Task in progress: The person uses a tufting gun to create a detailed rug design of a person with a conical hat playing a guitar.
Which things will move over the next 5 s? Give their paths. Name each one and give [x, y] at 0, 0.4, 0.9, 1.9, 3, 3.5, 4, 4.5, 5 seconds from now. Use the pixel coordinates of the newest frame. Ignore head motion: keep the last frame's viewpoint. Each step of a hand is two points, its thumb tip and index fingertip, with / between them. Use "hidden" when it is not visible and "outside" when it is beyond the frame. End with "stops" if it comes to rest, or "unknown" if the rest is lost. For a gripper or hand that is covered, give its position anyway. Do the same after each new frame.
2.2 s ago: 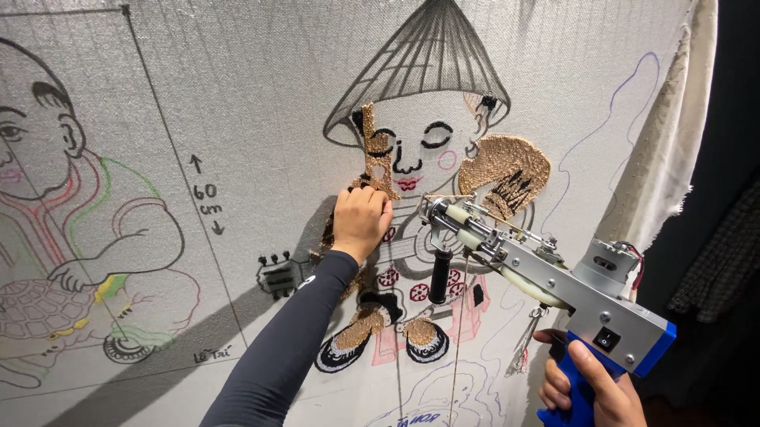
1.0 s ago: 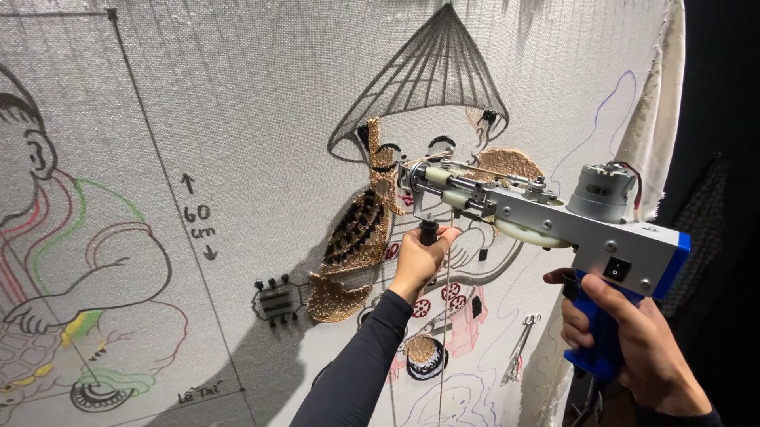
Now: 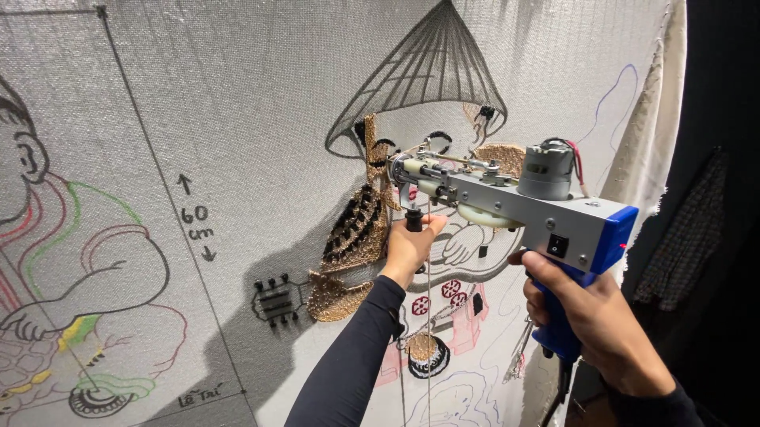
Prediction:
silver and blue tufting gun: [522, 211] [513, 218] [520, 224] [539, 224] [572, 238] [548, 229] [529, 228] [538, 216] [559, 225]
left hand: [442, 220]/[441, 226] [432, 219]/[428, 227] [437, 218]/[431, 223] [444, 217]/[440, 211] [467, 244]/[460, 249] [459, 231]/[456, 234] [447, 221]/[444, 226] [450, 211]/[450, 209] [449, 220]/[455, 219]
right hand: [529, 259]/[521, 262] [510, 267]/[500, 275] [512, 275]/[506, 285] [536, 279]/[529, 290] [578, 296]/[554, 296] [551, 285]/[536, 290] [529, 281]/[521, 288] [535, 270]/[527, 280] [561, 281]/[550, 284]

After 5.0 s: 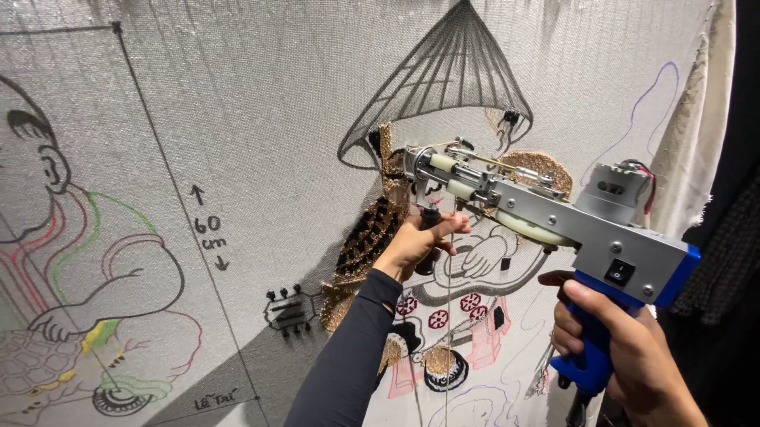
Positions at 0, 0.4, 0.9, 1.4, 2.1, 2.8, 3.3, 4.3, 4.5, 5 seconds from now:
silver and blue tufting gun: [575, 229] [581, 234] [588, 240] [584, 239] [581, 244] [574, 233] [569, 230] [525, 227] [528, 226] [536, 222]
left hand: [458, 221]/[465, 220] [456, 229]/[460, 230] [388, 169]/[379, 162] [385, 171]/[376, 170] [398, 168]/[388, 165] [438, 225]/[431, 230] [464, 240]/[461, 238] [441, 226]/[429, 236] [443, 224]/[434, 234] [446, 215]/[445, 220]
right hand: [574, 289]/[563, 291] [593, 300]/[558, 294] [598, 305]/[568, 300] [591, 305]/[565, 302] [589, 308]/[565, 305] [578, 295]/[551, 291] [567, 285]/[545, 285] [516, 277]/[503, 287] [519, 275]/[508, 288] [526, 272]/[512, 282]

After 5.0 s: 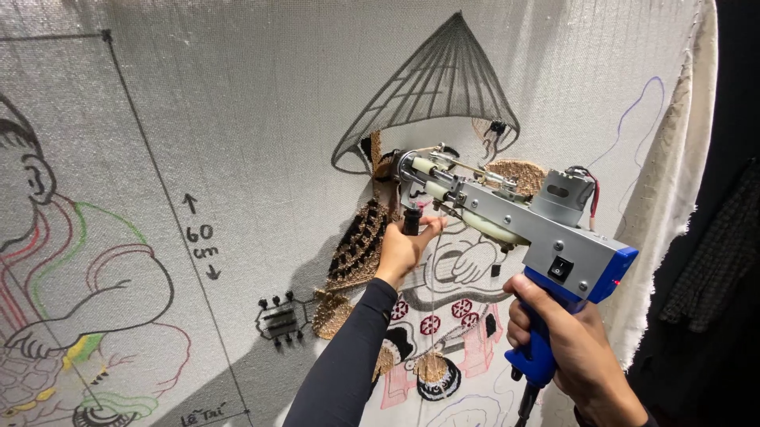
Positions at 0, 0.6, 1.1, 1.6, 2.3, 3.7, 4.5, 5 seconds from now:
silver and blue tufting gun: [530, 230] [574, 240] [595, 253] [598, 253] [583, 252] [573, 242] [534, 230] [536, 233]
left hand: [441, 223]/[440, 228] [455, 242]/[459, 243] [411, 187]/[396, 185] [388, 166]/[386, 165] [383, 174]/[380, 177] [462, 243]/[456, 236] [460, 230]/[443, 229] [461, 222]/[448, 222]
right hand: [521, 280]/[508, 290] [577, 303]/[551, 296] [604, 315]/[569, 311] [603, 316]/[572, 314] [589, 314]/[561, 312] [576, 297]/[548, 295] [531, 283]/[527, 289] [530, 286]/[527, 293]

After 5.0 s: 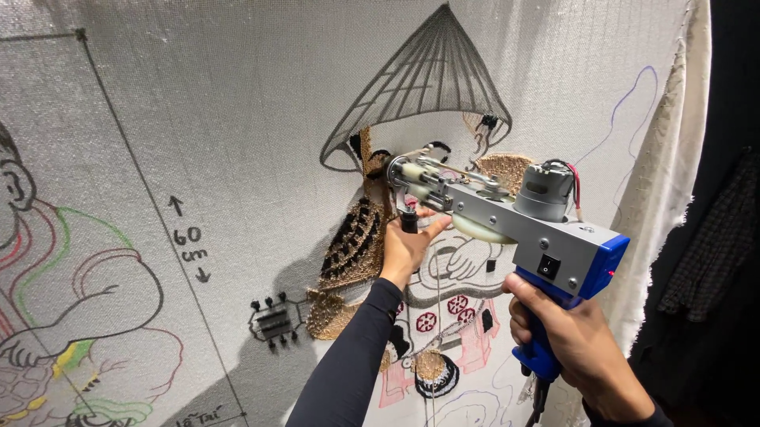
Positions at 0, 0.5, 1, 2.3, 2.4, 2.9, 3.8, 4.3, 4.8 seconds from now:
silver and blue tufting gun: [520, 230] [532, 232] [563, 244] [560, 253] [559, 252] [561, 256] [559, 253] [560, 250] [538, 247]
left hand: [448, 221]/[436, 222] [447, 222]/[434, 215] [448, 241]/[447, 240] [366, 178]/[363, 178] [360, 174]/[357, 176] [373, 177]/[371, 173] [453, 253]/[451, 246] [453, 248]/[453, 246] [445, 236]/[446, 240]
right hand: [513, 283]/[511, 290] [527, 288]/[521, 295] [570, 307]/[545, 300] [570, 318]/[552, 313] [570, 319]/[552, 314] [570, 321]/[552, 316] [560, 312]/[537, 307] [559, 307]/[537, 302] [533, 302]/[519, 300]

